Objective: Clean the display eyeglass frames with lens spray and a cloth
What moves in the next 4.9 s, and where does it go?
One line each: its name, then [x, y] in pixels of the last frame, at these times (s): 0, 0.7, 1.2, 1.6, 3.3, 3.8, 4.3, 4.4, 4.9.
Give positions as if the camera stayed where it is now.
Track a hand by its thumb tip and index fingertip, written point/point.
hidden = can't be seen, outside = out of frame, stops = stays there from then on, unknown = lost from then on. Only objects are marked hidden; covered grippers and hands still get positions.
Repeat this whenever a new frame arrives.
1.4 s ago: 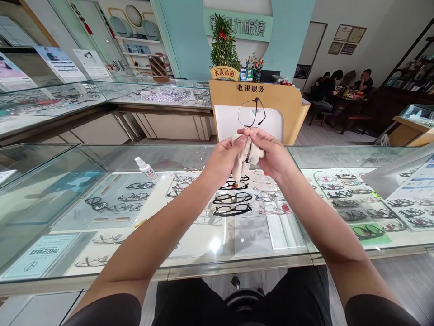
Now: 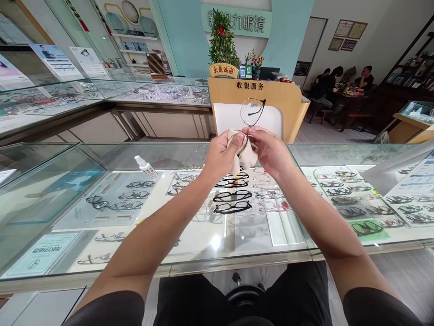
thin black half-rim eyeglasses: [248, 128] [249, 127] [212, 173] [203, 178] [222, 155] [275, 120] [263, 128] [260, 130] [259, 131]
beige cleaning cloth: [243, 152] [225, 146] [216, 156] [208, 165] [221, 163] [215, 148] [214, 138] [219, 140] [218, 140]
left hand: [248, 131]/[240, 147] [224, 124]/[223, 134] unknown
right hand: [248, 128]/[246, 133] [245, 135]/[242, 135] [224, 166]/[222, 171] [220, 172]/[220, 176] [238, 147]/[231, 150] [276, 119]/[273, 125] [268, 129]/[265, 134] [265, 131]/[261, 136] [265, 130]/[258, 135]

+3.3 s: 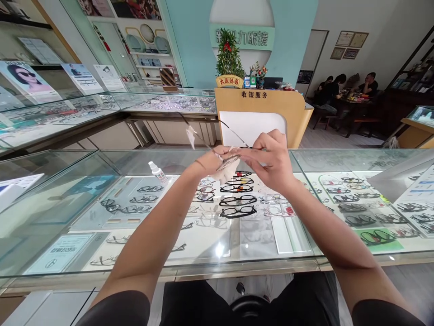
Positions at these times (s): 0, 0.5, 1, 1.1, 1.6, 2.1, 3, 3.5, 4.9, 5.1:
thin black half-rim eyeglasses: [229, 160] [278, 128] [267, 135] [264, 137] [263, 138] [251, 124] [247, 125] [250, 122] [243, 113] [244, 115]
beige cleaning cloth: [228, 168] [223, 154] [222, 145] [226, 146] [226, 147] [202, 142] [206, 136] [211, 138] [213, 136] [212, 133]
left hand: [248, 156]/[232, 161] [240, 159]/[215, 167] [247, 148]/[234, 123] [253, 155]/[236, 123] [255, 152]/[238, 127] [236, 144]/[207, 112] [237, 135]/[216, 111] [239, 134]/[220, 113] [232, 124]/[216, 114] [236, 127]/[214, 113]
right hand: [243, 153]/[237, 156] [279, 127]/[276, 132] [271, 137]/[268, 141] [269, 138]/[265, 143] [269, 138]/[263, 142] [261, 150]/[265, 109] [260, 142]/[271, 122] [263, 140]/[276, 118] [262, 126]/[274, 108] [258, 129]/[271, 110]

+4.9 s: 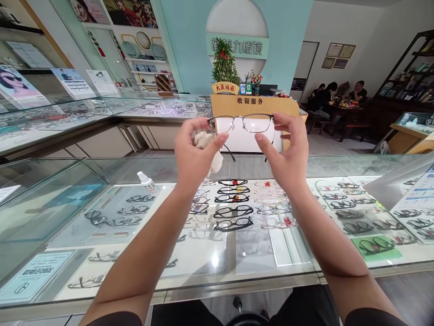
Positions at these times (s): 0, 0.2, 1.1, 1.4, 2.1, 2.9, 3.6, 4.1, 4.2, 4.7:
left hand: [227, 135]/[210, 123] [232, 137]/[208, 123] [233, 140]/[210, 122] [230, 139]/[210, 119] [233, 141]/[202, 117] [230, 139]/[209, 116] [230, 139]/[198, 109] [226, 135]/[200, 109] [228, 136]/[201, 111] [231, 141]/[203, 115]
right hand: [259, 137]/[271, 118] [254, 139]/[267, 120] [254, 141]/[261, 126] [255, 140]/[270, 116] [253, 141]/[267, 115] [250, 142]/[268, 116] [248, 143]/[263, 120] [263, 137]/[266, 117] [269, 134]/[267, 117] [275, 128]/[267, 121]

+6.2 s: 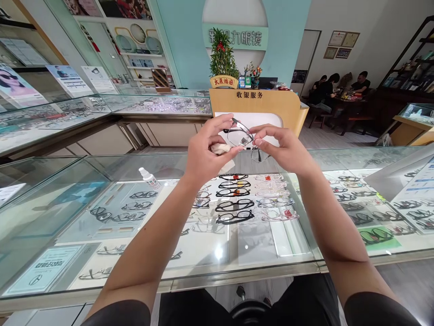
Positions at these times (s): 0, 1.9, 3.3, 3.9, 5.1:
thin black half-rim eyeglasses: [250, 140] [191, 218] stops
black eyeglasses with silver temples: [201, 204] [201, 204] [198, 201] [227, 163] [245, 138]
beige cleaning cloth: [222, 154] hidden hidden [197, 175] [226, 160]
left hand: [247, 152]/[231, 117] [183, 217]/[179, 220] [191, 200]/[193, 203] [224, 167]/[217, 169] [245, 141]/[240, 145]

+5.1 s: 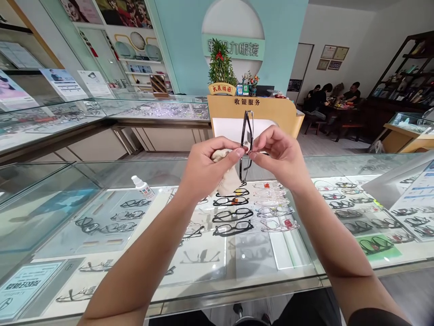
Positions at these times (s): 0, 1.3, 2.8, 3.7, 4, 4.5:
black eyeglasses with silver temples: [245, 148] [228, 148] [229, 135] [260, 133] [261, 136] [260, 141]
beige cleaning cloth: [226, 170] hidden [217, 163] [243, 250] [250, 257] [249, 262]
right hand: [246, 158]/[261, 151] [268, 145]/[264, 145] [240, 156]/[240, 140] [256, 146]/[253, 147] [255, 146]/[259, 152] [257, 151]/[265, 162]

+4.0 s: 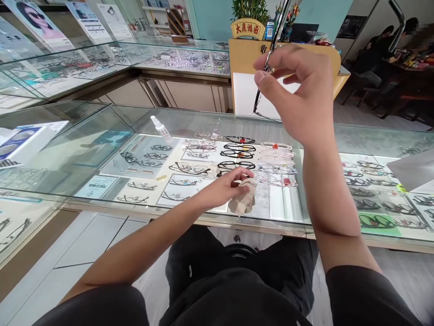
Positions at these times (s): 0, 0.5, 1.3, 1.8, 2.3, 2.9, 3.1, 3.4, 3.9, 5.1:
black eyeglasses with silver temples: [267, 65] [264, 72] [260, 74] [256, 78] [255, 77] [263, 72] [264, 73] [261, 75] [260, 76] [266, 62]
beige cleaning cloth: [242, 197] [240, 200] [219, 201] [224, 206] [228, 206] [233, 205] [232, 200] [230, 201] [227, 202] [213, 204]
left hand: [251, 189]/[253, 180] [241, 203]/[233, 196] [202, 201]/[197, 206] [214, 220]/[225, 204] [230, 222]/[217, 215] [248, 188]/[247, 186] [243, 203]/[242, 198] [216, 215]/[223, 215] [215, 224]/[227, 211] unknown
right hand: [255, 72]/[259, 82] [256, 79]/[262, 90] [256, 85]/[257, 94] [246, 87]/[255, 97] [246, 88]/[255, 97] [254, 87]/[259, 93] [260, 84]/[262, 94] [258, 84]/[260, 95] [253, 88]/[259, 95] [253, 81]/[257, 90]

